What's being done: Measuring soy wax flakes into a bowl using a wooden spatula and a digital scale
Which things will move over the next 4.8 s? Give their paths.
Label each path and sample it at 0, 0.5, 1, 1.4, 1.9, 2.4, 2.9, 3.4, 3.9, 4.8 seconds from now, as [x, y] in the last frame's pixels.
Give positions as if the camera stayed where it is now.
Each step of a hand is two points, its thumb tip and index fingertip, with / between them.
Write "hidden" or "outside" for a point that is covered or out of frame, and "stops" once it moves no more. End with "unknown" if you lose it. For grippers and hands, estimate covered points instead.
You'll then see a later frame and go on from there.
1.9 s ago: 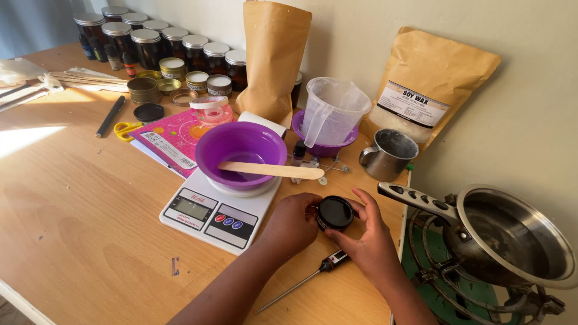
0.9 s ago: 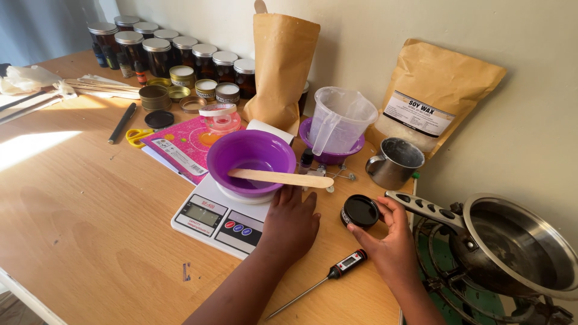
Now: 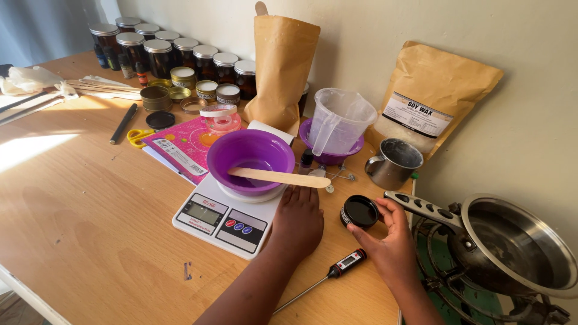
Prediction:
small black tin: [359, 212] [359, 212] [361, 214] [361, 212] [366, 212] [363, 212] [363, 212] [363, 211] [364, 202] [367, 191]
digital probe thermometer: [335, 271] [335, 271] [335, 271] [335, 271] [337, 272] [340, 285] stops
small scrap of white tissue: hidden hidden [324, 216] [330, 224] [346, 252] [335, 272] [321, 239] [320, 233] stops
left hand: [321, 212]/[312, 185] [315, 209]/[310, 185] [313, 241]/[317, 237] [313, 228]/[320, 227] [333, 251]/[350, 249] [325, 269]/[334, 274] [308, 232]/[319, 237] [305, 225]/[307, 224] [306, 225]/[309, 226] [299, 227]/[313, 228]
right hand: [351, 227]/[377, 200] [351, 227]/[376, 201] [354, 227]/[379, 201] [353, 226]/[379, 201] [356, 225]/[381, 203] [353, 226]/[380, 206] [360, 225]/[363, 232] [358, 231]/[356, 231] [361, 219]/[357, 222] [365, 218]/[361, 209]

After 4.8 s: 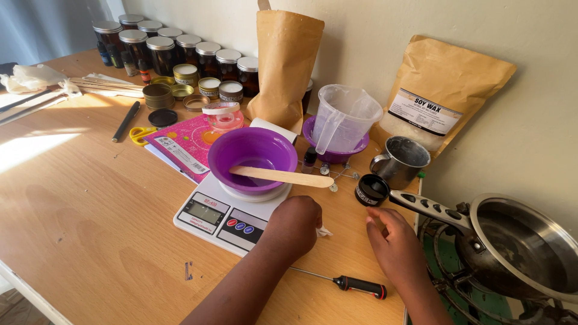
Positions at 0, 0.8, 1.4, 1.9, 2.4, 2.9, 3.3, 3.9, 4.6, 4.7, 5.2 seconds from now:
digital probe thermometer: [343, 283] [383, 248] [351, 215] stops
small scrap of white tissue: [323, 232] [334, 251] [321, 244] [333, 259] [346, 276] [310, 275] [354, 214] [340, 215] [342, 208] [340, 203] [341, 208]
small teal lighter: hidden hidden hidden [318, 223] [331, 221] [327, 218] hidden hidden hidden hidden [324, 230]
left hand: [303, 227]/[317, 228] [331, 189]/[338, 194] [287, 237]/[294, 228] [321, 235]/[310, 229] [324, 224]/[322, 222] [345, 216]/[339, 214] [359, 228]/[352, 220] [337, 211]/[342, 215] [345, 207]/[341, 211] [343, 203]/[338, 215] [337, 198]/[336, 214]
right hand: [370, 219]/[366, 209] [387, 256]/[379, 244] [336, 258]/[321, 252] [335, 237]/[310, 235] [364, 273]/[340, 271] [311, 282]/[311, 281] [360, 218]/[361, 210] [337, 224]/[342, 203] [338, 215]/[355, 201] [338, 218]/[350, 195] [337, 218]/[348, 203]

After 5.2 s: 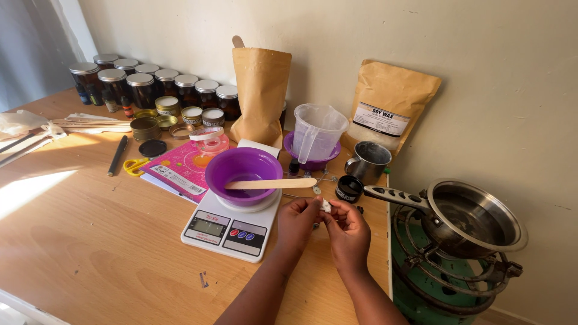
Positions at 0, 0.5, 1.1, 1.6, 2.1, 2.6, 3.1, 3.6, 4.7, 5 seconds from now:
left hand: [321, 198]/[322, 211] [319, 198]/[319, 197] [306, 194]/[306, 192] [330, 207]/[330, 201] [323, 208]/[324, 204] [323, 201]/[318, 201] [316, 192]/[318, 188] [346, 213]/[330, 228] [312, 192]/[308, 211] [314, 205]/[309, 230]
right hand: [323, 214]/[330, 201] [323, 213]/[331, 202] [332, 212]/[332, 198] [329, 209]/[330, 205] [330, 212]/[329, 207] [332, 209]/[332, 201] [329, 211]/[328, 202] [348, 212]/[337, 209] [330, 214]/[327, 211] [322, 213]/[320, 216]

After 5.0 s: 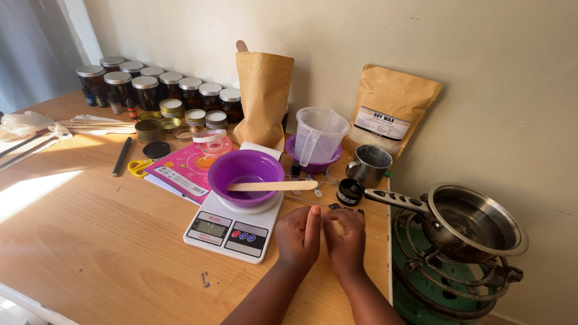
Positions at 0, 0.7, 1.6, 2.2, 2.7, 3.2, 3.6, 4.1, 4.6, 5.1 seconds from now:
small teal lighter: [321, 224] [334, 217] [330, 207] stops
white digital scale: [234, 222] [234, 222] [234, 222] [234, 222] [234, 222] [234, 222] [234, 222] [236, 221] [253, 227] [254, 233]
purple plastic bowl: [246, 179] [246, 179] [246, 179] [246, 179] [246, 179] [246, 179] [246, 179] [246, 178] [259, 183] [260, 187]
wooden spatula: [273, 186] [273, 186] [273, 186] [273, 186] [273, 186] [273, 186] [273, 186] [273, 186] [286, 189] [287, 195]
left hand: [315, 208]/[309, 233] [184, 182]/[183, 181] [182, 192]/[183, 184] [248, 199]/[242, 188] unknown
right hand: [322, 216]/[320, 220] [315, 226]/[311, 222] [331, 223]/[322, 219] [340, 217]/[335, 210] [341, 216]/[338, 209] [340, 216]/[336, 210] [339, 216]/[334, 210] [336, 216]/[331, 212] [324, 221]/[319, 207] [309, 236]/[296, 223]

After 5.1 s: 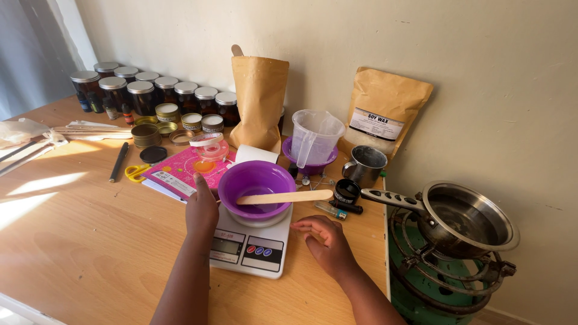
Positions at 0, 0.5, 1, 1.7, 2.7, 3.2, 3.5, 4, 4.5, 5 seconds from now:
white digital scale: [252, 236] [264, 253] [277, 253] [280, 255] [289, 255] [289, 258] [283, 252] stops
purple plastic bowl: [257, 190] [272, 207] [289, 208] [290, 208] [296, 208] stops
wooden spatula: [284, 197] [303, 211] [319, 215] [320, 215] [327, 214] [330, 217] stops
left hand: [194, 174]/[227, 196] [205, 174]/[234, 210] [230, 175]/[247, 210] [231, 176]/[248, 211] [243, 175]/[253, 209] [246, 176]/[257, 209] [241, 177]/[254, 205] [224, 172]/[244, 191] [238, 176]/[251, 196] [240, 175]/[250, 196]
right hand: [307, 237]/[294, 225] [319, 233]/[309, 230] [293, 272]/[286, 271] [317, 261]/[313, 267] [335, 239]/[318, 237] [339, 239]/[329, 242] [342, 243]/[332, 244] [346, 280]/[347, 287] [280, 148]/[276, 158] [265, 108]/[267, 107]

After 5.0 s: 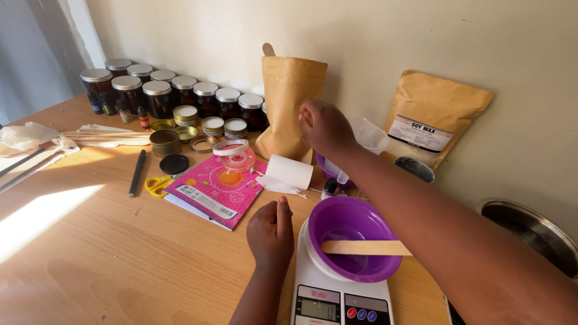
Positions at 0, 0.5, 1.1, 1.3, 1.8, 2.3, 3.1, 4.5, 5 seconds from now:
open brown paper pouch: [290, 109] [287, 108] [298, 70] [279, 59] [199, 190] [248, 190] [281, 201] [253, 194] hidden
wooden spatula: [268, 50] [267, 49] outside [283, 31] [297, 119] [309, 197] [362, 241] [343, 219] [328, 233]
left hand: [282, 197]/[290, 220] [283, 201]/[280, 230] [269, 197]/[281, 213] [268, 193]/[278, 202] [185, 248]/[217, 182] [212, 233]/[231, 189] [235, 225]/[248, 175] [217, 225]/[237, 180] unknown
right hand: [304, 117]/[306, 116] [306, 82]/[315, 50] [313, 26]/[326, 28] [297, 5]/[307, 4] [243, 155]/[261, 166] [346, 288]/[343, 268] [381, 276]/[389, 234] [343, 219]/[326, 215] [346, 231]/[328, 223]

